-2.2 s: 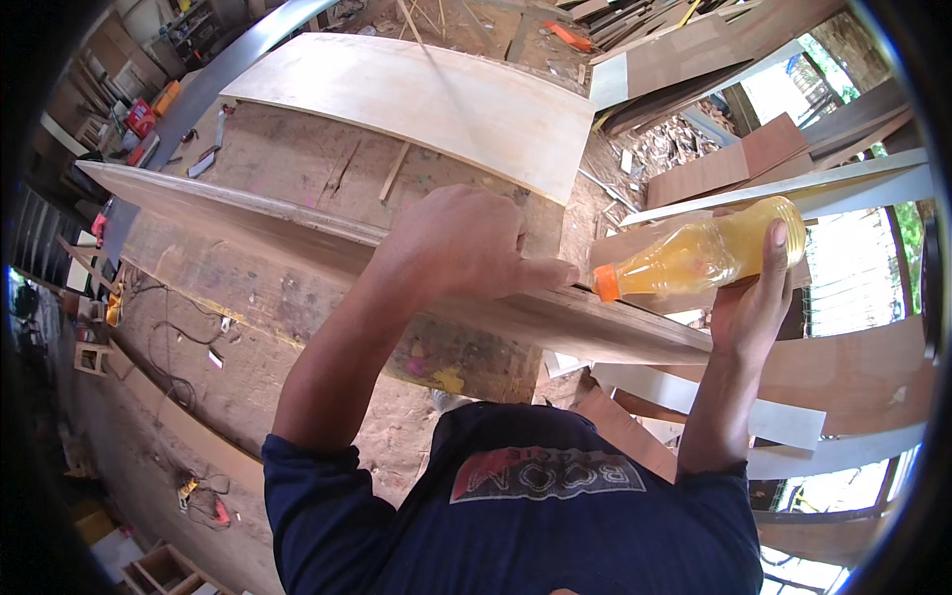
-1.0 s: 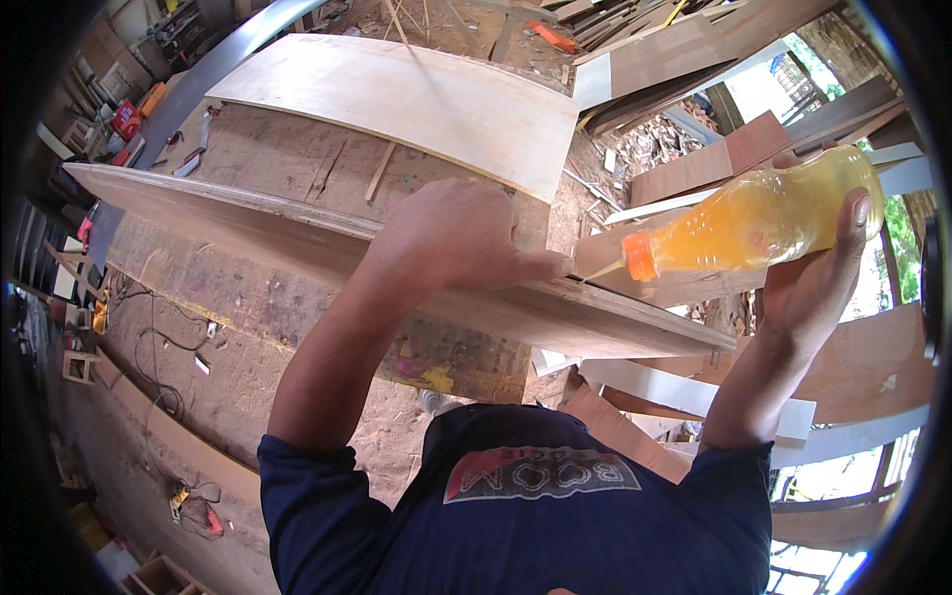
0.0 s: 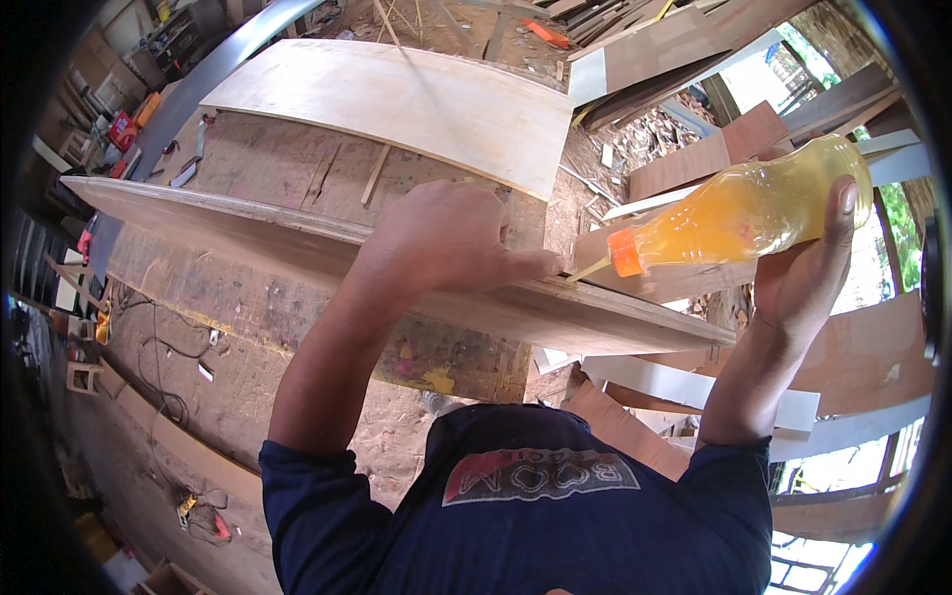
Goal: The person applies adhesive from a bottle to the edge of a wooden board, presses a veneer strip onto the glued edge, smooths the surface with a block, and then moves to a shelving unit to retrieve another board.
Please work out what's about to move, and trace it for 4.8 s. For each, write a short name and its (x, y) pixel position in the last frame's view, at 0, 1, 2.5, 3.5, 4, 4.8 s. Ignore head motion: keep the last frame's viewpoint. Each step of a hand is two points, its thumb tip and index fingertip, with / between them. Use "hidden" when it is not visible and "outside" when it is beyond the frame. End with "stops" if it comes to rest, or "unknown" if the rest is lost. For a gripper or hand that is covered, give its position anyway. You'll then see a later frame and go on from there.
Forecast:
plastic bottle of yellow glue with orange cap: (741, 213) (748, 247) (750, 286) (743, 302) (762, 323) (755, 246)
left hand: (543, 270)/(473, 252) (532, 270)/(468, 254) (535, 274)/(473, 258) (534, 271)/(474, 257) (529, 280)/(473, 263) (529, 249)/(488, 240)
right hand: (847, 183)/(809, 139) (832, 230)/(803, 188) (823, 288)/(800, 258) (809, 297)/(785, 273) (816, 328)/(796, 304) (832, 260)/(797, 227)

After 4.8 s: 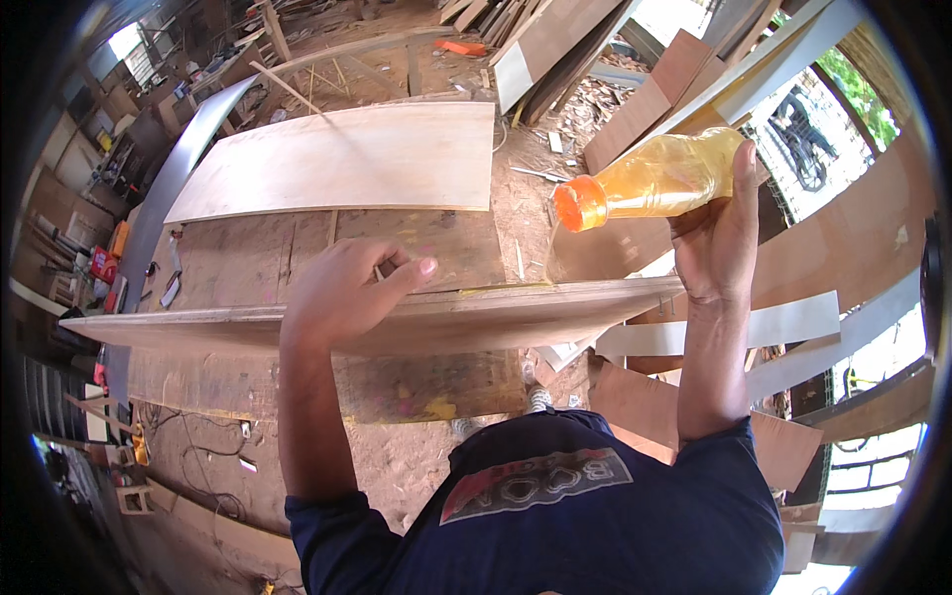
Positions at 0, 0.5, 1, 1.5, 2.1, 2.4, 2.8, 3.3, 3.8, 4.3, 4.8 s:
plastic bottle of yellow glue with orange cap: (657, 176) (589, 142) (514, 99) (588, 35) (768, 252) (727, 278) (662, 236) (565, 215) (517, 213) (477, 293) (469, 275)
left hand: (428, 271)/(400, 274) (389, 232)/(391, 251) (382, 234)/(390, 249) (376, 230)/(388, 244) (374, 239)/(383, 250) (353, 266)/(365, 271) (291, 274)/(300, 274) (272, 304)/(283, 301) (286, 304)/(295, 302) (308, 289)/(316, 290) (323, 245)/(319, 249)
right hand: (751, 150)/(700, 135) (707, 105)/(652, 97) (661, 51)/(590, 49) (729, 60)/(655, 28) (787, 276)/(763, 245) (740, 301)/(726, 284) (684, 264)/(660, 244) (595, 242)/(562, 231) (536, 250)/(514, 235) (477, 311)/(470, 280) (483, 300)/(476, 264)

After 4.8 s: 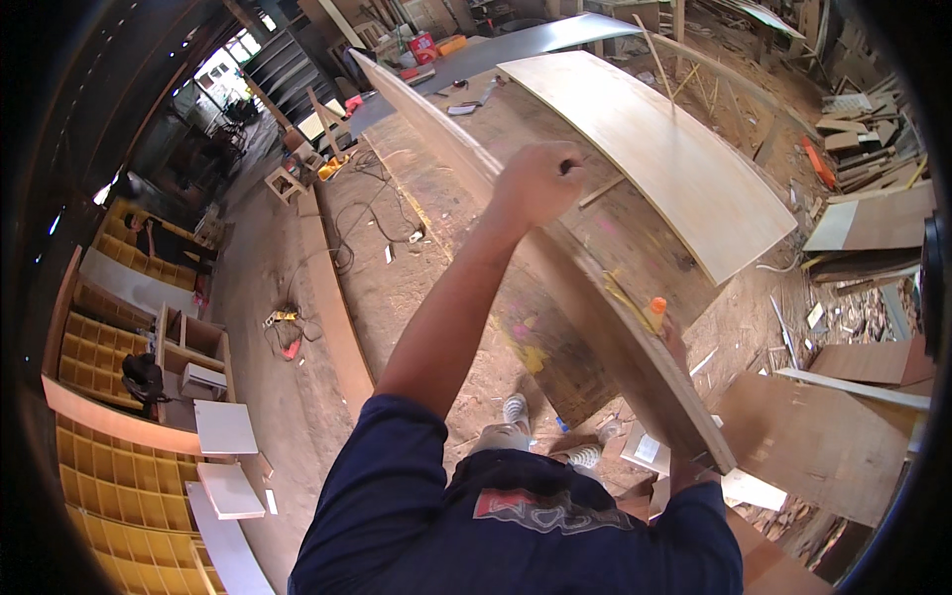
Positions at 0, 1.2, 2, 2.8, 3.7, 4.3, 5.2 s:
long plywood board with white laminate face: (479, 178) (407, 155) (359, 105) (341, 88) (362, 73) (344, 63) (327, 53)
dark cloth rag: hidden hidden (350, 60) (350, 60) (350, 60) (347, 60) (373, 109)
left hand: (576, 167)/(573, 168) (575, 202)/(569, 153) (446, 110)/(448, 87) (385, 89)/(385, 59) (362, 63)/(363, 54) (351, 49)/(353, 52) (360, 78)/(362, 80)
right hand: (644, 342)/(669, 316) (545, 389)/(551, 396) (416, 173)/(420, 169) (400, 115)/(403, 116) (382, 98)/(383, 102) (347, 75)/(346, 73) (346, 66)/(348, 51)

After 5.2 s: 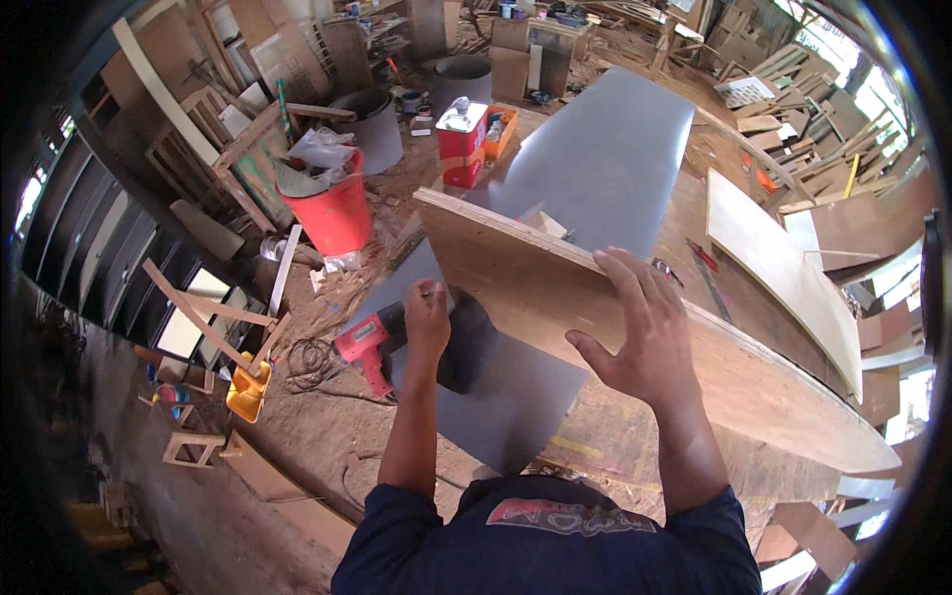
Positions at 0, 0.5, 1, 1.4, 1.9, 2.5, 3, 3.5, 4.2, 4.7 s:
long plywood board with white laminate face: (714, 372) (751, 375) (757, 390) (780, 397) (750, 377) (760, 388) (758, 389) (764, 410) (774, 454) (753, 447)
left hand: (436, 282)/(429, 282) (527, 268)/(552, 234) (547, 259)/(557, 229) (716, 323)/(710, 281) (694, 270)/(668, 245) (718, 268)/(677, 227) (717, 272)/(673, 230) (705, 316)/(669, 284) (676, 421)/(641, 386) (673, 461)/(637, 421)
right hand: (586, 332)/(606, 257) (587, 322)/(613, 253) (625, 386)/(648, 333) (648, 463)/(651, 440) (652, 499)/(655, 486) (578, 551)/(587, 542) (579, 549)/(587, 539) (624, 536)/(630, 524) (764, 503)/(772, 496) (789, 500)/(794, 497)

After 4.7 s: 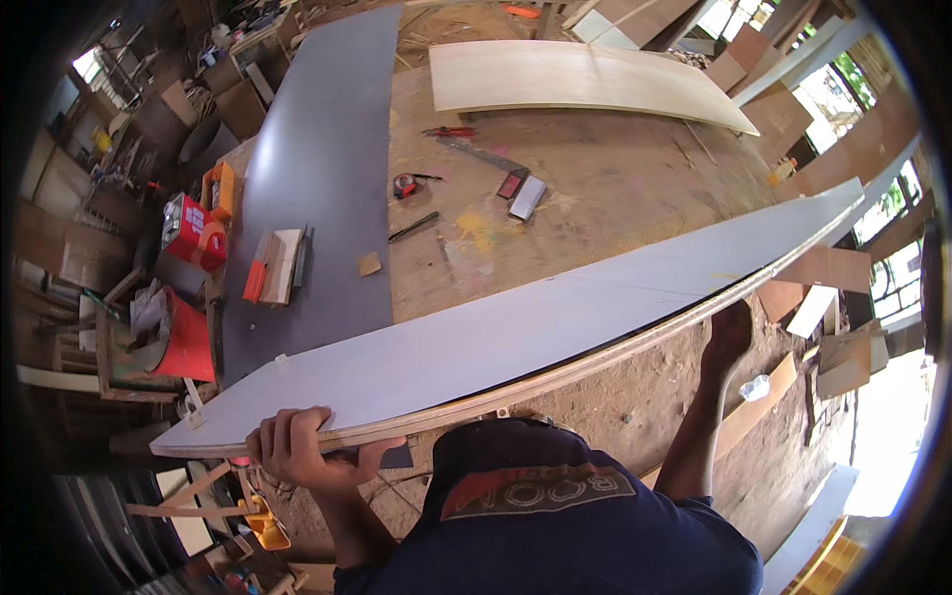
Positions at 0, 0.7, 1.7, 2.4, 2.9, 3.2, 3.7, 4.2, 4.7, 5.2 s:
long plywood board with white laminate face: (573, 315) (601, 306) (562, 334) (601, 334) (587, 338) (581, 339) (594, 346) (609, 327) (603, 339) (615, 309)
left hand: (405, 432)/(321, 422) (388, 416)/(314, 405) (404, 433)/(329, 430) (402, 448)/(331, 436) (411, 456)/(335, 443) (406, 456)/(333, 444) (407, 453)/(332, 438) (397, 445)/(326, 433) (391, 447)/(322, 435) (363, 429)/(312, 422)
right hand: (719, 307)/(726, 298) (651, 311)/(662, 293) (595, 359)/(652, 315) (608, 369)/(645, 332) (623, 365)/(660, 329) (660, 379)/(722, 346) (645, 375)/(643, 354) (546, 418)/(540, 400) (706, 343)/(713, 326) (751, 326)/(777, 273)

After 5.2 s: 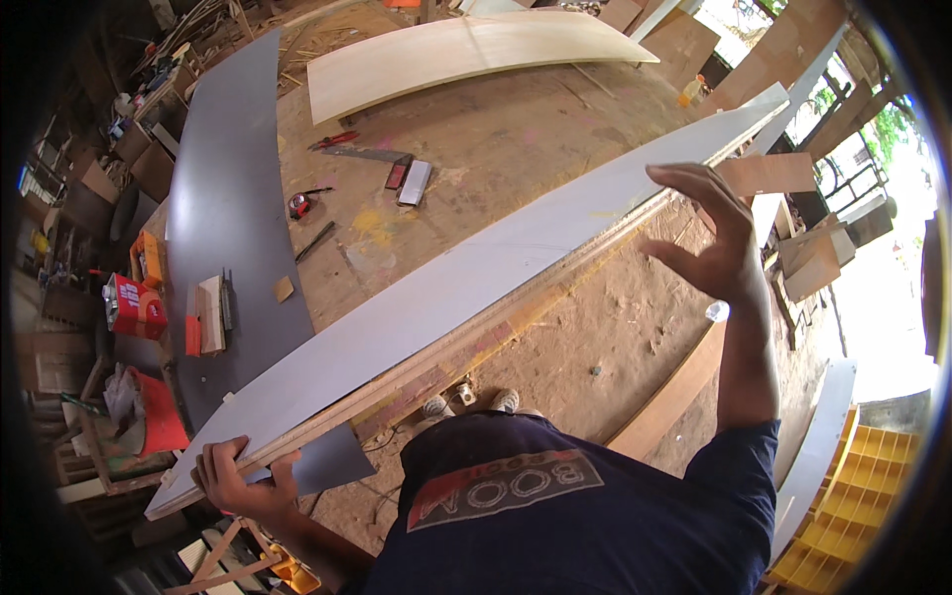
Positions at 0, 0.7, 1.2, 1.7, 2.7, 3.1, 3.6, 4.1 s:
long plywood board with white laminate face: (498, 268) (490, 282) (486, 273) (491, 270) (481, 298) (477, 307) (473, 309) (471, 301)
left hand: (279, 445)/(240, 448) (305, 461)/(247, 458) (306, 462)/(244, 456) (302, 467)/(245, 458) (314, 477)/(260, 470) (322, 485)/(274, 473) (320, 482)/(276, 470) (314, 476)/(265, 463)
right hand: (648, 246)/(658, 177) (602, 302)/(641, 244) (607, 281)/(646, 219) (646, 244)/(690, 178) (690, 254)/(707, 200) (636, 227)/(588, 208) (632, 187)/(607, 185) (709, 202)/(656, 162)

